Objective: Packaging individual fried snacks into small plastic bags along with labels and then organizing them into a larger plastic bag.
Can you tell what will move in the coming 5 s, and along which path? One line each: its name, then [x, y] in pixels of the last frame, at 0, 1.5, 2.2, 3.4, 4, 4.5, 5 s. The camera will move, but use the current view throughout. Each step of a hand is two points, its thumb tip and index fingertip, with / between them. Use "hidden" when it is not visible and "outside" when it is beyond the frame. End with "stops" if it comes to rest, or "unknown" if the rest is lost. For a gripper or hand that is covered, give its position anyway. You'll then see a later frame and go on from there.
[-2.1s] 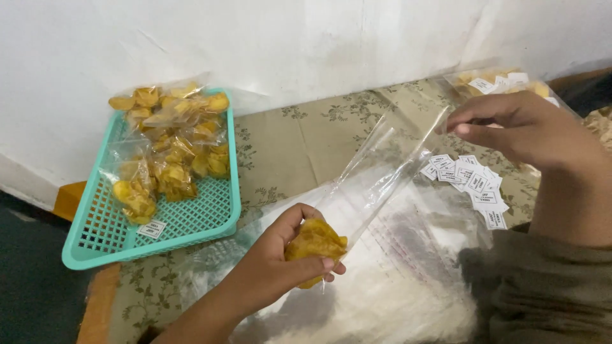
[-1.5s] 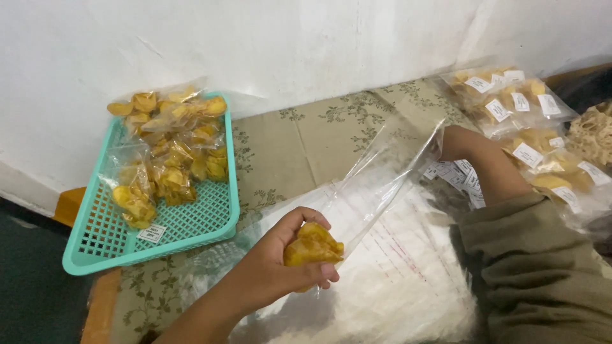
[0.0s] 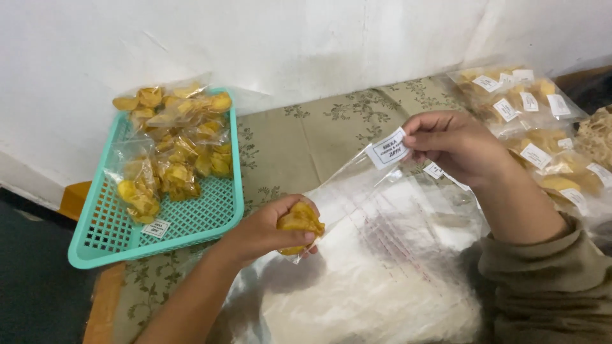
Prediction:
small clear bag of yellow chips: [323, 208] [352, 258] [329, 265] [442, 121] [448, 215] [456, 250] [426, 202]
white printed paper label: [387, 150] [362, 249] [347, 244] [477, 118] [446, 197] [456, 227] [448, 185]
left hand: [314, 237]/[316, 219] [355, 256]/[345, 243] [344, 257]/[337, 239] [333, 236]/[338, 243] [327, 248]/[324, 238] [310, 225]/[311, 190] [327, 233]/[322, 229]
right hand: [406, 144]/[402, 143] [386, 190]/[391, 186] [348, 245]/[330, 196] [478, 94]/[477, 65] [435, 190]/[416, 185] [437, 224]/[397, 226] [449, 171]/[415, 156]

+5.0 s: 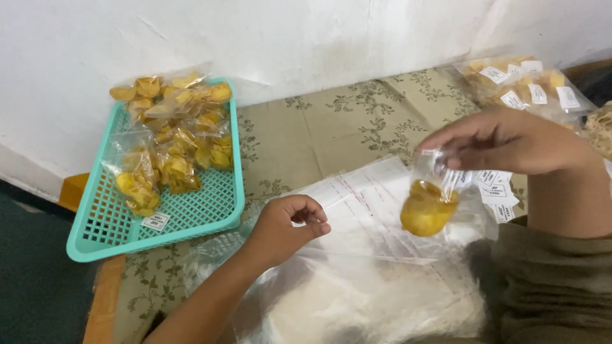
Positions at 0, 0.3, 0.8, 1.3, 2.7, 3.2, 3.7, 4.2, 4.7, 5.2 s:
small clear bag of yellow chips: [431, 196] [417, 200] [369, 244] [361, 215] [318, 290] [273, 240] [324, 173] [323, 225] [314, 286] [309, 327]
white printed paper label: [455, 179] [443, 186] [384, 233] [393, 211] [348, 274] [351, 238] [356, 189] [360, 216] [346, 286] [340, 330]
large clear plastic bag: [368, 262] [369, 262] [361, 261] [364, 264] [336, 277] [308, 256] [362, 191] [368, 222] [378, 257] [378, 276]
left hand: [328, 227]/[323, 223] [326, 222]/[319, 217] [315, 204]/[321, 211] [319, 214]/[316, 212] [344, 230]/[342, 230] [338, 237]/[351, 246] [267, 185]/[211, 129] [274, 215]/[304, 188] [295, 217]/[296, 211] [271, 207]/[270, 191]
right hand: [456, 164]/[421, 148] [432, 167]/[407, 150] [382, 225]/[360, 213] [386, 194]/[366, 183] [339, 270]/[321, 275] [341, 205]/[321, 214] [375, 184]/[389, 210] [362, 201]/[330, 187] [335, 272]/[326, 268] [343, 297]/[321, 305]

